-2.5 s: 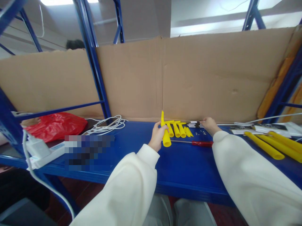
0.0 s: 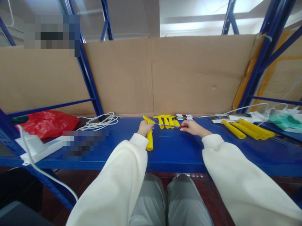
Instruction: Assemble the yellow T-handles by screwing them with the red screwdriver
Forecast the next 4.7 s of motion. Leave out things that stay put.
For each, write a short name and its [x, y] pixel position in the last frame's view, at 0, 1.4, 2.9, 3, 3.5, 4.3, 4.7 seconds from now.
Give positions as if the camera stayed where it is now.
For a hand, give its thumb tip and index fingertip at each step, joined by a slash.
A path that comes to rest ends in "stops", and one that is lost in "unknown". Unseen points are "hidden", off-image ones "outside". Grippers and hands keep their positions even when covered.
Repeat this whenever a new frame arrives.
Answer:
left hand: [154, 126]/[155, 124] [156, 127]/[157, 126] [156, 130]/[157, 130] stops
right hand: [180, 129]/[182, 129] [185, 124]/[185, 124] [186, 127]/[185, 127] stops

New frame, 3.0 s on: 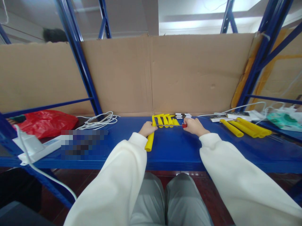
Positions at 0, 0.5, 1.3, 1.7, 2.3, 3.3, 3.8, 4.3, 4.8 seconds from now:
left hand: [156, 129]/[156, 129] [155, 128]/[155, 128] [155, 127]/[155, 128] [155, 127]/[155, 128] [155, 127]/[155, 128] [154, 126]/[154, 127] [159, 125]/[160, 125] [164, 127]/[165, 127] [163, 127]/[164, 128]
right hand: [185, 126]/[184, 125] [184, 126]/[183, 125] [185, 127]/[183, 125] [185, 127]/[184, 126] [185, 127]/[183, 127] [185, 129]/[183, 128] [173, 125]/[170, 125] [167, 122]/[165, 123] [167, 123]/[165, 124]

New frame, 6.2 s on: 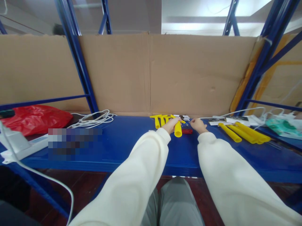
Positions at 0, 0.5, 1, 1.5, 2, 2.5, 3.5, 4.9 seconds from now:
yellow T-handle: [178, 127] [169, 125] [142, 123] [141, 125] [142, 131] [144, 131] stops
red screwdriver: [184, 131] [184, 131] [184, 131] [176, 132] [177, 129] [177, 123] [177, 124] [177, 126]
left hand: [181, 120]/[182, 120] [174, 117]/[174, 117] [145, 121]/[145, 116] [146, 123]/[145, 116] [145, 123]/[143, 117] [151, 123]/[147, 118] [151, 125]/[150, 119] [151, 125]/[150, 119]
right hand: [190, 123]/[188, 123] [185, 124]/[182, 124] [181, 127]/[180, 130] [176, 132]/[180, 133] [178, 131]/[179, 129] [178, 125]/[178, 123] [179, 125]/[179, 124] [179, 128]/[178, 127]

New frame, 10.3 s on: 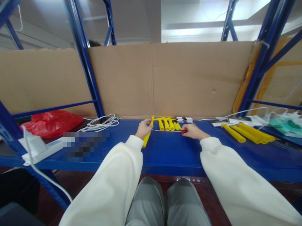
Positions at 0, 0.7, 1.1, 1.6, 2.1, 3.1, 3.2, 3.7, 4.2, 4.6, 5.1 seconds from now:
yellow T-handle: [148, 133] [154, 135] [158, 135] [157, 135] [157, 135] [154, 132] [154, 132] [156, 131] [178, 127] [180, 128] [162, 120]
left hand: [153, 126]/[153, 120] [162, 127]/[165, 120] [166, 129]/[170, 123] [166, 130]/[170, 123] [167, 130]/[169, 123] [162, 123]/[159, 116] [162, 123]/[159, 116] [162, 122]/[160, 116] [182, 120]/[183, 119] [182, 121]/[184, 120] [162, 120]/[169, 115]
right hand: [184, 133]/[182, 133] [171, 128]/[169, 126] [171, 124]/[168, 126] [171, 124]/[169, 127] [170, 123]/[170, 126] [193, 126]/[192, 127] [193, 126]/[191, 127] [191, 127]/[191, 129] [195, 124]/[193, 124] [194, 124]/[192, 124] [184, 128]/[183, 130]

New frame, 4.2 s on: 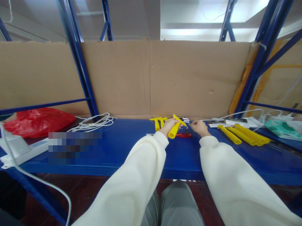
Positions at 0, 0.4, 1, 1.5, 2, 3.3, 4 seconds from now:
yellow T-handle: [175, 128] [177, 128] [158, 120] [159, 128] [159, 127] [162, 131] [163, 131]
left hand: [179, 121]/[180, 120] [179, 122]/[181, 120] [158, 120]/[166, 115] [160, 129]/[167, 127] [159, 128]/[165, 126] [164, 132]/[171, 130] [165, 132]/[170, 131]
right hand: [192, 125]/[190, 125] [191, 124]/[189, 124] [181, 129]/[179, 131] [170, 127]/[171, 130] [192, 120]/[195, 124] [173, 126]/[165, 124] [173, 126]/[166, 124]

